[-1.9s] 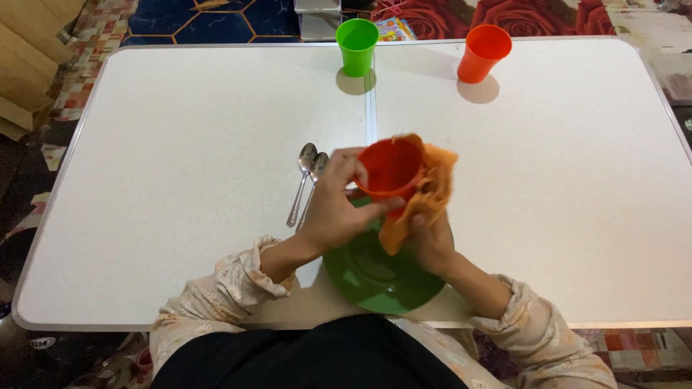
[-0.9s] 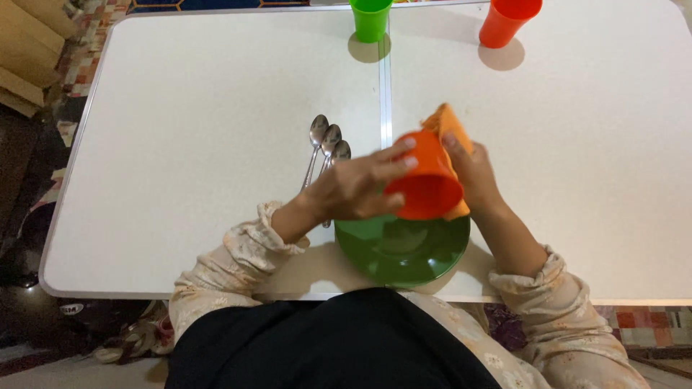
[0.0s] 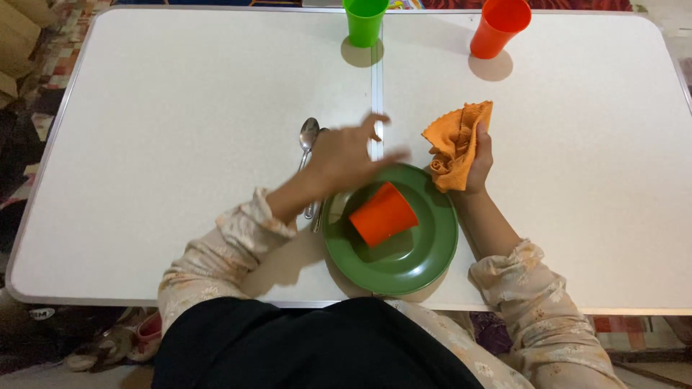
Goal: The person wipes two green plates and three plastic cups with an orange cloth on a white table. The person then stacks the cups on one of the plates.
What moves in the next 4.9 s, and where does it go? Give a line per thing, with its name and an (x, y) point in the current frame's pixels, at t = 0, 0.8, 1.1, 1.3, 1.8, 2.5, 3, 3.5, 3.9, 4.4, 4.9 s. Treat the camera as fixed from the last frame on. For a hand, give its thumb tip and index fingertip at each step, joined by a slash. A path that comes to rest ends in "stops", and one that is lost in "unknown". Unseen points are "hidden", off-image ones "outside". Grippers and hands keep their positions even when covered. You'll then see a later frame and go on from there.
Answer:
green plastic cup: (365, 21) (379, 35) (405, 123) (378, 128) (431, 180) (388, 164) (451, 216) (435, 170) (418, 145) (428, 164) (404, 165)
orange cloth: (457, 143) (461, 128) (460, 114) (416, 134) (470, 147) (427, 162) (475, 172) (478, 151) (466, 150) (479, 120) (452, 164)
left hand: (409, 155)/(386, 121) (378, 57)/(380, 50) (402, 156)/(406, 144) (394, 167)/(393, 172) (409, 203)/(431, 206) (399, 169)/(408, 158) (422, 233)/(438, 234) (405, 185)/(407, 185) (406, 181)/(421, 176) (393, 151)/(409, 147) (413, 191)/(411, 155)
right hand: (486, 123)/(455, 121) (495, 120)/(462, 103) (464, 127)/(445, 118) (411, 191)/(412, 127) (437, 174)/(440, 123) (411, 183)/(429, 168) (447, 215)/(471, 153) (502, 141)/(444, 125) (475, 149)/(456, 125) (497, 134)/(437, 114) (422, 175)/(437, 165)

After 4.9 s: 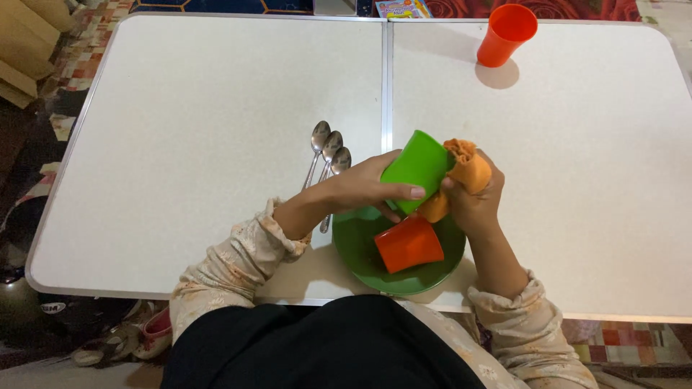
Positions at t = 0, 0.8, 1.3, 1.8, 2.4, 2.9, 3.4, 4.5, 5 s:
green plastic cup: (416, 170) (418, 154) (403, 175) (409, 192) (398, 202) stops
orange plastic cup: (506, 36) (506, 36) (506, 36) (506, 36) (517, 27) (423, 146) (410, 133) (393, 129) (433, 189)
orange cloth: (463, 171) (448, 174) (510, 148) (477, 112) (501, 77) (475, 173) (449, 130) (440, 155) (488, 195)
left hand: (425, 195)/(422, 161) (418, 173)/(431, 138) (412, 197)/(397, 145) (410, 218)/(407, 157) (405, 206)/(401, 142) (433, 183)/(401, 118) (418, 166)/(394, 157) (414, 181)/(402, 183) (424, 196)/(413, 204)
right hand: (433, 181)/(447, 171) (424, 186)/(428, 175) (539, 135)/(524, 113) (476, 101)/(500, 69) (502, 61)/(518, 51) (462, 154)/(442, 135) (457, 147)/(447, 119) (434, 205)/(431, 166) (450, 171)/(422, 175)

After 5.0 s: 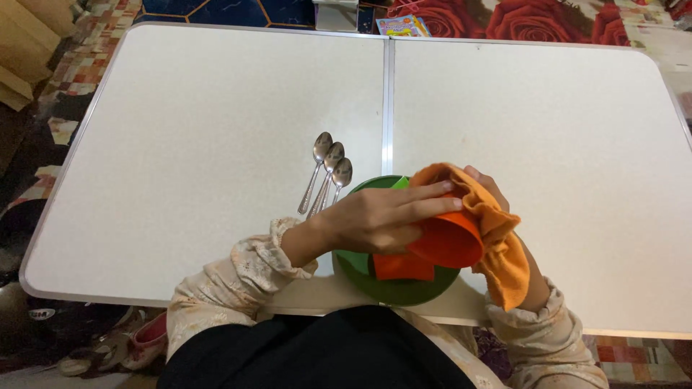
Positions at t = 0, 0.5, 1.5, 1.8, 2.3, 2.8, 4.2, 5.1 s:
orange plastic cup: (403, 266) (403, 266) (403, 266) (403, 266) (403, 266) (403, 266) (403, 266) (417, 243)
green plastic cup: (398, 185) (398, 185) (398, 185) (398, 185) (398, 185) (398, 185) (398, 185) (420, 185)
orange plastic cup: (446, 232) (443, 204) (433, 177) (451, 209) (433, 172) (438, 166) (474, 151) (450, 164)
orange cloth: (492, 225) (498, 219) (470, 149) (467, 167) (482, 167) (485, 174) (525, 164) (476, 174)
left hand: (428, 223)/(416, 229) (421, 208)/(412, 208) (435, 220)/(419, 142) (438, 257)/(450, 163) (442, 227)/(403, 126) (412, 186)/(416, 129) (413, 204)/(417, 141) (410, 285)/(419, 228)
right hand: (454, 198)/(426, 201) (476, 150)/(462, 162) (438, 237)/(475, 166) (450, 255)/(431, 171) (415, 195)/(456, 162) (424, 214)/(445, 179) (474, 169)/(497, 191) (448, 195)/(464, 197)

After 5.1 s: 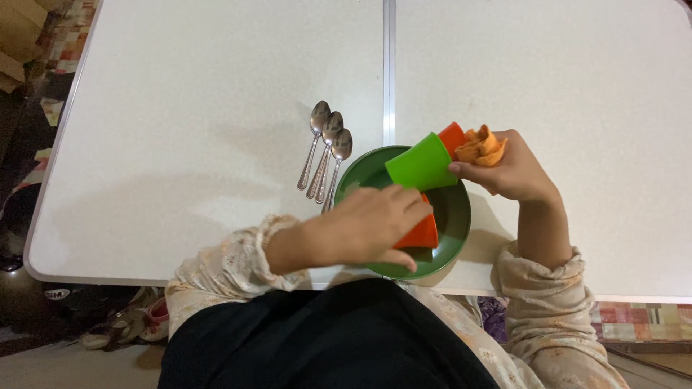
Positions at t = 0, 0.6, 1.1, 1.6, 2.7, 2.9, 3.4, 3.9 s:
orange plastic cup: (418, 227) (409, 210) (397, 222) (397, 222) (397, 222) (397, 222) (397, 222) (417, 227)
green plastic cup: (419, 164) (434, 185) (419, 203) (419, 203) (419, 203) (419, 203) (419, 203) (437, 212)
orange plastic cup: (452, 140) (445, 162) (435, 190) (435, 190) (435, 190) (435, 190) (435, 190) (455, 198)
orange cloth: (481, 147) (474, 164) (501, 130) (453, 138) stops
bunch of metal spoons: (325, 151) (325, 151) (325, 151) (318, 166) (364, 219) (361, 225) (356, 237) (345, 255)
left hand: (413, 268)/(422, 209) (406, 231)/(402, 187) (343, 149)/(312, 103) (337, 150)/(327, 118) (385, 184)/(389, 167) (389, 191)/(397, 172) (402, 194)/(394, 176) (438, 241)/(444, 167)
right hand: (451, 170)/(469, 172) (451, 189)/(472, 189) (509, 111)/(471, 141) (475, 109)/(461, 123) (464, 118)/(458, 116) (460, 117)/(456, 115) (454, 117)/(458, 114) (450, 116)/(459, 116)

